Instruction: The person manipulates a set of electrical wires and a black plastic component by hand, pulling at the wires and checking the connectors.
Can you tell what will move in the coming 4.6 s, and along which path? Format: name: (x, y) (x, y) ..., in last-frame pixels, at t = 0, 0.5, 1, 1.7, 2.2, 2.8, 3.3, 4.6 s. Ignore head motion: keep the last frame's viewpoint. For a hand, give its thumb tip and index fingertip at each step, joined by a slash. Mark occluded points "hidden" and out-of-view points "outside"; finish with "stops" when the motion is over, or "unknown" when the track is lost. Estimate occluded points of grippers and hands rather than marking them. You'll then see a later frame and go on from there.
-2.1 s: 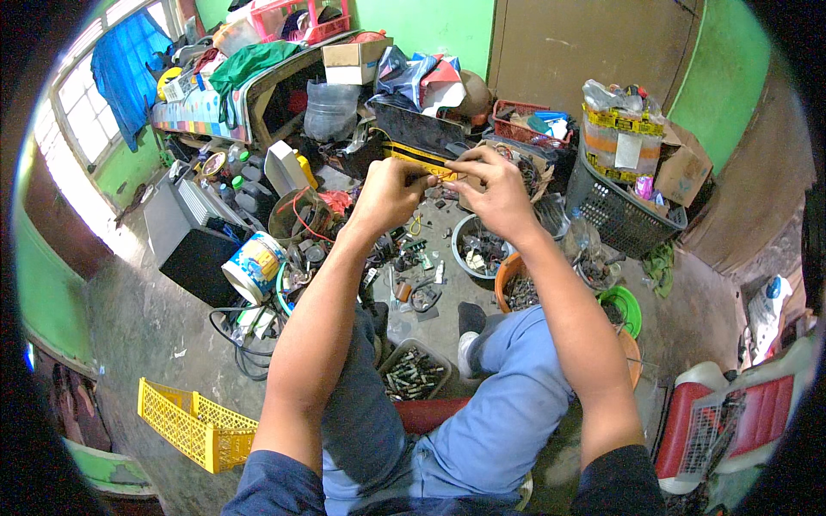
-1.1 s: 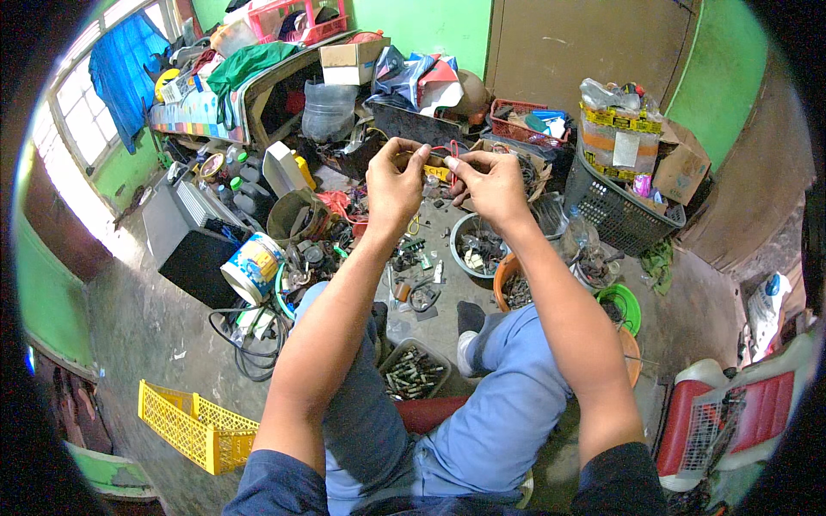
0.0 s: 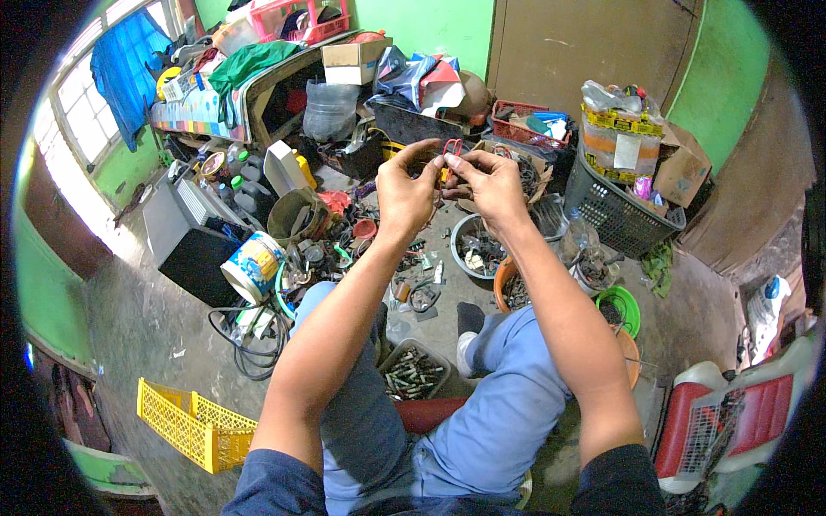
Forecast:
thin red electrical wire: (450, 152) (461, 152) (457, 158) (465, 162) (458, 166) (440, 176) (448, 152) (444, 148)
left hand: (438, 160)/(440, 150) (453, 170)/(451, 158) (441, 174)/(446, 164) (456, 177)/(456, 174) (445, 180)/(441, 178) (434, 174)/(429, 165) (422, 149)/(424, 142) (424, 153)/(425, 130)
right hand: (450, 159)/(446, 165) (458, 157)/(462, 148) (455, 163)/(452, 160) (471, 147)/(469, 154) (460, 160)/(462, 151) (450, 187)/(445, 183) (449, 166)/(445, 172) (456, 173)/(458, 166)

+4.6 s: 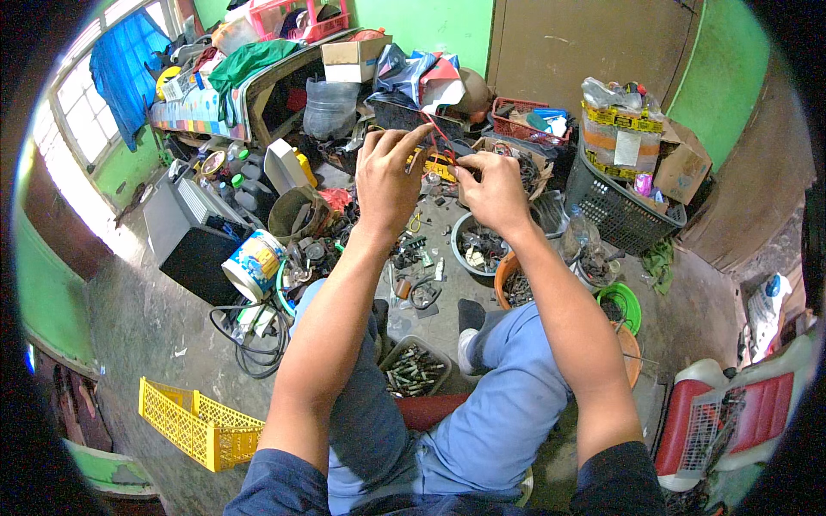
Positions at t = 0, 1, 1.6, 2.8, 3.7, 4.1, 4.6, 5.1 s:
thin red electrical wire: (445, 146) (450, 152) (456, 150) (464, 142) (467, 176) (466, 174) (446, 193) (454, 172)
left hand: (425, 150)/(426, 127) (440, 154)/(439, 148) (441, 154)/(442, 152) (452, 158)/(449, 160) (456, 186)/(444, 181) (458, 182)/(442, 177) (439, 195)/(433, 183) (439, 168)/(434, 164)
right hand: (457, 170)/(459, 163) (451, 167)/(453, 162) (451, 163)/(449, 159) (459, 151)/(452, 149) (476, 161)/(468, 172) (472, 161)/(464, 172) (463, 199)/(455, 179) (465, 184)/(465, 175)

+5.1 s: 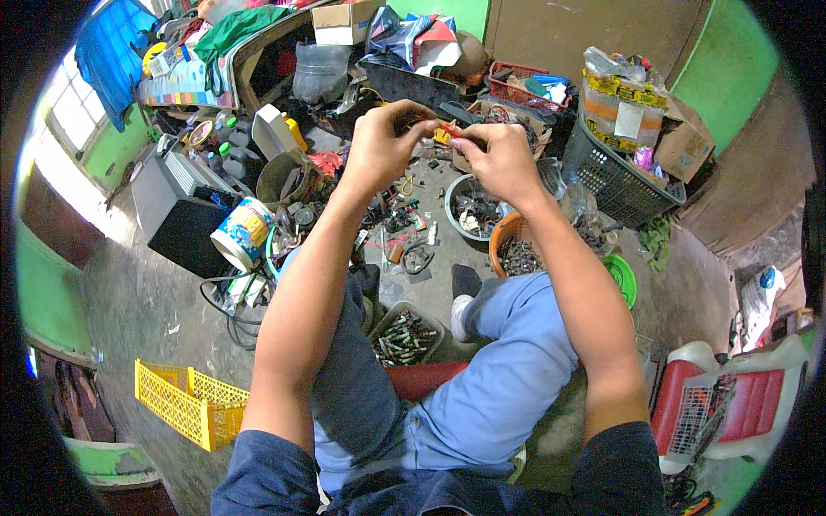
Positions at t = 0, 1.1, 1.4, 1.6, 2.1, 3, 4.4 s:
thin red electrical wire: (449, 130) (454, 132) (451, 131) (452, 131) (446, 127) (463, 119) (450, 150)
left hand: (433, 125)/(428, 121) (435, 114)/(432, 118) (432, 113)/(425, 115) (435, 117)/(426, 118) (436, 120)/(433, 118) (451, 125)/(452, 116) (437, 145)/(437, 135)
right hand: (461, 143)/(461, 135) (450, 136)/(445, 144) (447, 138)/(443, 143) (447, 137)/(443, 143) (442, 140)/(441, 146) (456, 122)/(450, 127) (462, 154)/(458, 140)

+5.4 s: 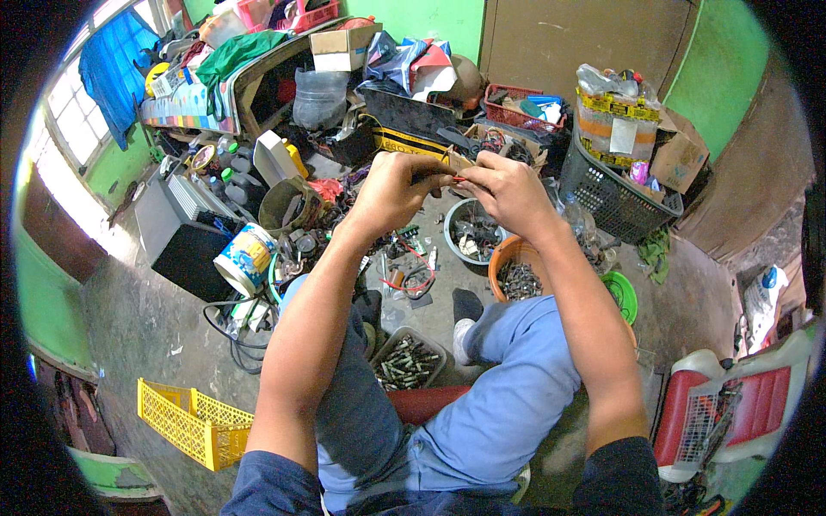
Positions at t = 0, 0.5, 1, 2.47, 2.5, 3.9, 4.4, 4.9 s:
thin red electrical wire: (456, 181) (442, 178) (453, 153) (464, 150) (463, 151) (456, 145) (458, 142) (463, 142)
left hand: (445, 181)/(448, 173) (443, 180)/(429, 168) (431, 151)/(426, 145) (446, 169)/(454, 141) (447, 168)/(453, 140) (439, 155)/(438, 145) (442, 154)/(441, 147) (443, 160)/(445, 146)
right hand: (468, 188)/(467, 176) (456, 197)/(453, 180) (457, 169)/(459, 163) (457, 153)/(451, 155) (459, 150)/(453, 153) (450, 154)/(445, 160) (452, 152)/(445, 154) (457, 147)/(447, 152)

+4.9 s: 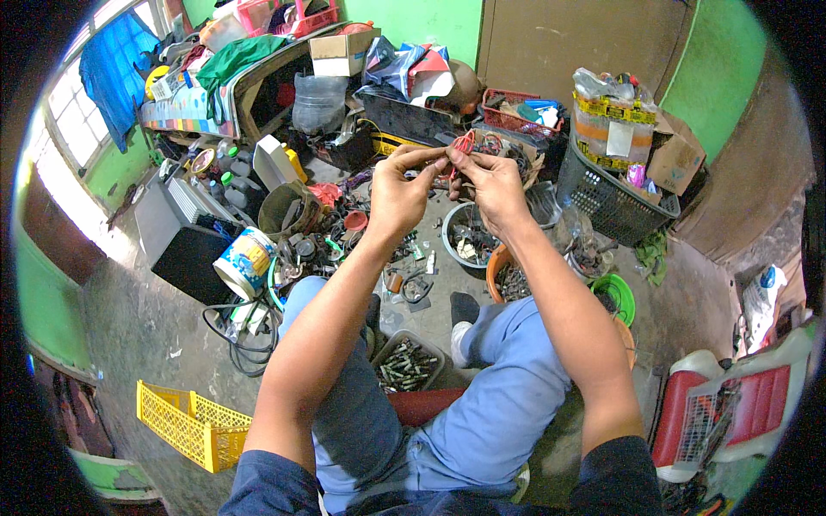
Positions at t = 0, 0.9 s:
left hand: (441, 164)/(443, 151) (442, 156)/(423, 147)

